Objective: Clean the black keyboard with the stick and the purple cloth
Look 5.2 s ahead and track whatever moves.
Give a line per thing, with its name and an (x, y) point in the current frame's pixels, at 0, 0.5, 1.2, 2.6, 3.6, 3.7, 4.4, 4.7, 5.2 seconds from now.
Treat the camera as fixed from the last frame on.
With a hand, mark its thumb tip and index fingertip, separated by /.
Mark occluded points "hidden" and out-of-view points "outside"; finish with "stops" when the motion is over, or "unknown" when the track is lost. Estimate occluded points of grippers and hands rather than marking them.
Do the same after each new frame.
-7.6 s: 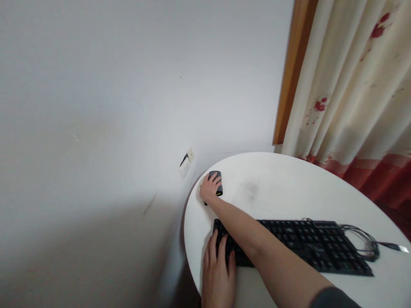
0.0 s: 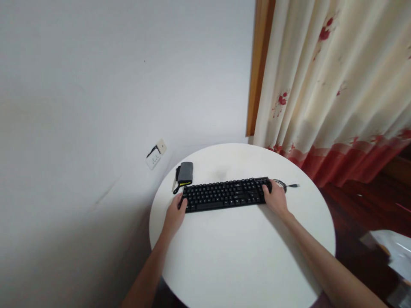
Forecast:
black keyboard: (226, 194) (232, 196) (230, 203) (225, 194) (228, 193) stops
left hand: (185, 201)/(184, 194) (192, 216)/(190, 196) (187, 229)/(181, 203) (186, 195)/(187, 197) stops
right hand: (265, 187)/(268, 181) (272, 186)/(274, 180) (270, 184)/(268, 186) (244, 156)/(248, 152) (220, 192)/(225, 173) (218, 201)/(221, 183) (252, 190)/(252, 180) (268, 173)/(270, 164) (250, 177)/(254, 164)

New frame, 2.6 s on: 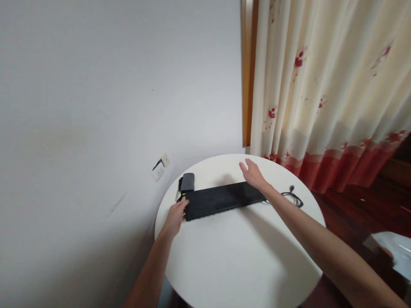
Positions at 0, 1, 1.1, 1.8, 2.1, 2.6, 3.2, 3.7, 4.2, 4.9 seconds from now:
black keyboard: (225, 198) (228, 197) (228, 197) (229, 196) (229, 196) (229, 197) (227, 195) (228, 188) (233, 202) (234, 213)
left hand: (190, 201)/(191, 203) (190, 200)/(190, 202) (190, 199)/(191, 201) (190, 199)/(192, 200) (190, 199)/(192, 200) (190, 200)/(192, 202) (191, 199)/(193, 198) (187, 195)/(187, 191) (187, 209)/(187, 204) (192, 234)/(189, 216)
right hand: (240, 163)/(244, 159) (220, 196)/(224, 178) (218, 204)/(221, 188) (249, 193)/(249, 185) (262, 177)/(264, 169) (246, 182)/(250, 170) (260, 177)/(261, 174) (277, 175)/(271, 178) (294, 196)/(283, 198) (285, 208)/(280, 211)

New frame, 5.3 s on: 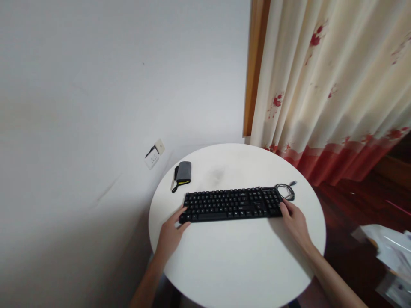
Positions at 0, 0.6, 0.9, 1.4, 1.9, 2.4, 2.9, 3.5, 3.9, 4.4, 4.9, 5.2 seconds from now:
black keyboard: (234, 204) (238, 196) (240, 196) stops
thin white cleaning stick with dark tip: (173, 181) (173, 181) (173, 181) (173, 181) (173, 181) (173, 181) (172, 180) (172, 179) (164, 174) (215, 170) (229, 183) (242, 171)
left hand: (190, 222)/(187, 208) (196, 211)/(195, 199) (197, 202)/(197, 195) (199, 183)/(201, 185) (198, 183)/(201, 187) (168, 184)/(171, 181) (170, 186)/(170, 184) (169, 187)/(168, 186) (166, 185)/(167, 184) (207, 183)/(208, 182) (221, 195)/(223, 196) (198, 180)/(201, 181)
right hand: (281, 203)/(278, 199) (278, 192)/(278, 187) (255, 176)/(258, 170) (238, 184)/(238, 180) (237, 188)/(237, 185) (237, 189)/(237, 184) (238, 189)/(237, 184) (238, 189)/(237, 184) (239, 186)/(237, 181) (229, 186)/(224, 183) (228, 184)/(227, 188) (242, 176)/(239, 176)

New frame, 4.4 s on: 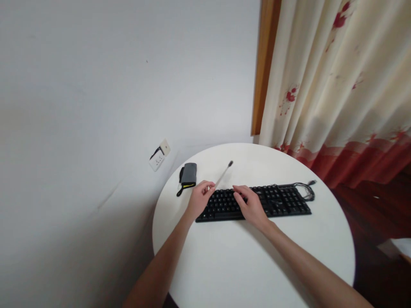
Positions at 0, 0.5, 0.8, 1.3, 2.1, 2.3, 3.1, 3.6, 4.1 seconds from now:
black keyboard: (252, 203) (252, 203) (252, 203) (250, 203) (260, 212) stops
thin white cleaning stick with dark tip: (222, 176) (237, 191) (252, 177) (252, 177) (246, 181) (231, 191) (219, 201) (219, 201) (228, 200)
left hand: (213, 188)/(214, 187) (229, 202)/(230, 203) (204, 184)/(207, 185) (205, 188)/(205, 194) (209, 191)/(210, 198) stops
right hand: (237, 193)/(232, 189) (236, 191)/(234, 195) (252, 181)/(248, 181) (258, 182)/(254, 181) (254, 187)/(248, 184) (243, 195)/(234, 192) (233, 203)/(221, 201) (233, 203)/(221, 201) (241, 200)/(231, 199)

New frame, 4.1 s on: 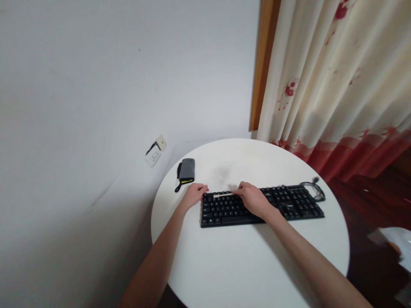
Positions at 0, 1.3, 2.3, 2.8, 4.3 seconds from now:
thin white cleaning stick with dark tip: (228, 194) (246, 191) (236, 183) (236, 184) (234, 191)
right hand: (241, 194)/(230, 194) (251, 190)/(252, 192) (253, 176)/(251, 176) (254, 174)/(252, 176) (247, 185)/(245, 186)

